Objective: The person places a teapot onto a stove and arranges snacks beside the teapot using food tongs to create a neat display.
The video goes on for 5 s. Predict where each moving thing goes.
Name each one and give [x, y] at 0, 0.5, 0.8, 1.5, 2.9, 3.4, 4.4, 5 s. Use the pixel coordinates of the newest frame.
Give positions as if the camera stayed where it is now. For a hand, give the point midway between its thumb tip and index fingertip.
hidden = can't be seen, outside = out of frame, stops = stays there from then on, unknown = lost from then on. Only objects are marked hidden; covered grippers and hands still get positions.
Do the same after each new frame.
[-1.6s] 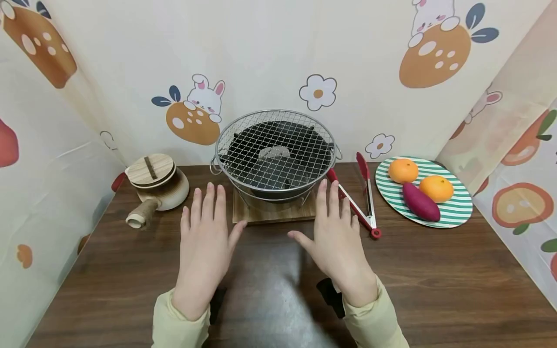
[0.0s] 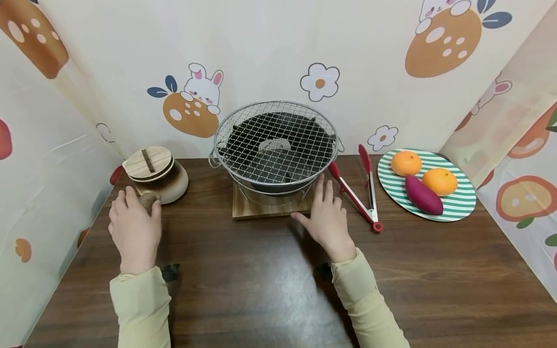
ceramic teapot with wooden lid: [157, 176] [157, 176] [158, 175] [159, 180] [171, 155] [172, 128] [200, 107] [223, 106]
left hand: [137, 194] [138, 196] [142, 199] [141, 205] [150, 181] [150, 155] [177, 130] [199, 125]

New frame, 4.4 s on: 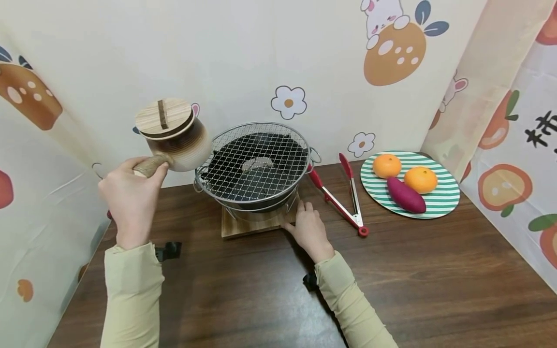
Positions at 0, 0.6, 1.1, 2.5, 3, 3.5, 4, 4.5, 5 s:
ceramic teapot with wooden lid: [174, 136] [196, 133] [210, 132] stops
left hand: [154, 159] [175, 152] [188, 149] [173, 174] [192, 204] [215, 215] [226, 220] stops
right hand: [292, 213] [292, 212] [292, 212] [292, 212] [292, 212] [292, 212] [291, 212] [295, 214] [312, 201]

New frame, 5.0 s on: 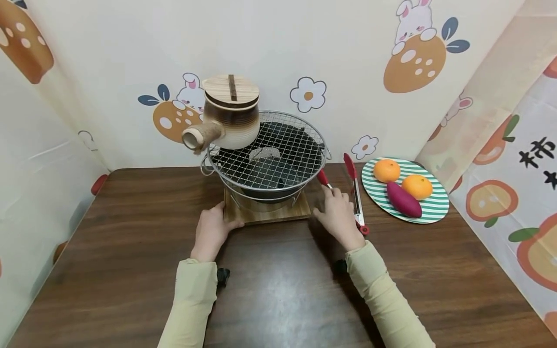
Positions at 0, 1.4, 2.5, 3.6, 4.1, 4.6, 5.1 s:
red-tipped metal tongs: [332, 189] [333, 191] [366, 197] [413, 221] [410, 222] stops
right hand: [319, 197] [345, 183] [385, 193] [433, 220] [426, 225] [423, 227] [421, 228]

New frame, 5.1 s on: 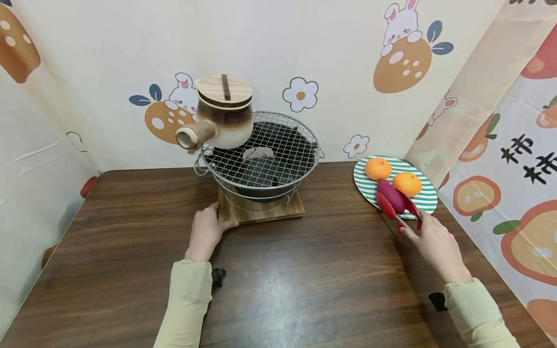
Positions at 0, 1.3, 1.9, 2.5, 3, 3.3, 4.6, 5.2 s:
red-tipped metal tongs: [400, 220] [399, 204] [385, 188] [363, 164] [340, 154] [329, 151] [303, 147] [303, 148]
purple sweet potato: [391, 196] [388, 174] [372, 154] [347, 127] [322, 115] [308, 114] [279, 121] [278, 123]
right hand: [411, 224] [411, 205] [396, 186] [373, 164] [349, 148] [337, 146] [308, 140] [309, 141]

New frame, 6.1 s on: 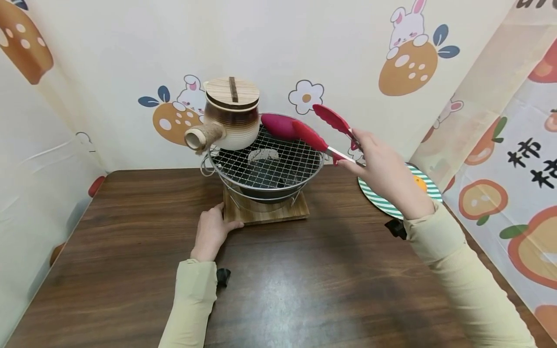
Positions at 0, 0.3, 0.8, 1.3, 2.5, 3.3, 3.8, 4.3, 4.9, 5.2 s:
red-tipped metal tongs: [338, 154] [352, 160] [382, 171] [396, 179] [402, 196] [399, 199] [395, 195] [387, 193] stops
right hand: [345, 147] [361, 153] [392, 166] [407, 175] [413, 197] [411, 203] [405, 199] [402, 194] stops

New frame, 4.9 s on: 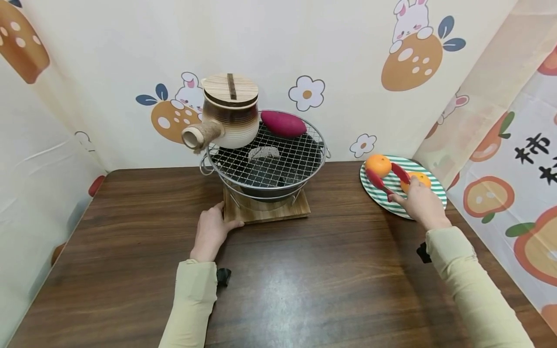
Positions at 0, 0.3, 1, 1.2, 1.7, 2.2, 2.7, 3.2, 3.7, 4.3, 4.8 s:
red-tipped metal tongs: [388, 190] [388, 190] [392, 180] [393, 173] [384, 163] [365, 165] [342, 172] [323, 180] [315, 185] [313, 183] [311, 182]
orange mandarin: [378, 165] [377, 165] [379, 148] [378, 138] [362, 120] [336, 116] [305, 125] [282, 135] [273, 142] stops
right hand: [404, 191] [405, 190] [407, 179] [408, 171] [400, 161] [380, 158] [354, 163] [334, 169] [325, 173] [322, 172] [321, 171]

